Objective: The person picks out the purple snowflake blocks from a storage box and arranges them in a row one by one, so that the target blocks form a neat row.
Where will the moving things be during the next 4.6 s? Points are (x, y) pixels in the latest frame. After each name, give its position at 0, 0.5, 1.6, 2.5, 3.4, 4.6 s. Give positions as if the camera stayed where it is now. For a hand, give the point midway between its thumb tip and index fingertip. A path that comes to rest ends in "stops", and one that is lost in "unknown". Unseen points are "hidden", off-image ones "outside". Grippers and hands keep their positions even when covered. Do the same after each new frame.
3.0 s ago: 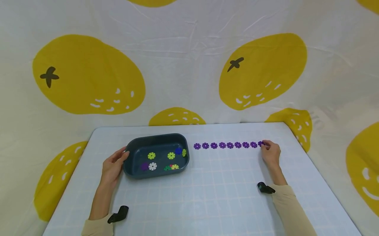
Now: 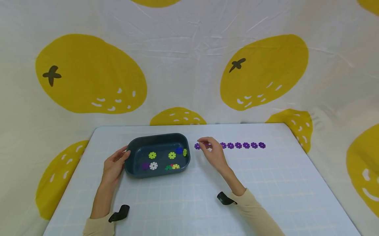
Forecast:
purple snowflake block: (145, 166) (145, 166) (145, 166) (145, 166) (149, 162) (178, 145)
right hand: (198, 143) (181, 146) (150, 158) (144, 169) (145, 165) (174, 146)

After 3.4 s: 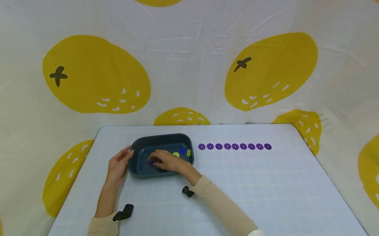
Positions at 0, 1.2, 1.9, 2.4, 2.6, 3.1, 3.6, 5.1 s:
purple snowflake block: (153, 162) (181, 145) (200, 137) (216, 135) (221, 135) (234, 137) (246, 139) (274, 143)
right hand: (149, 165) (178, 147) (199, 137) (216, 135) (221, 135) (235, 136) (248, 138) (276, 141)

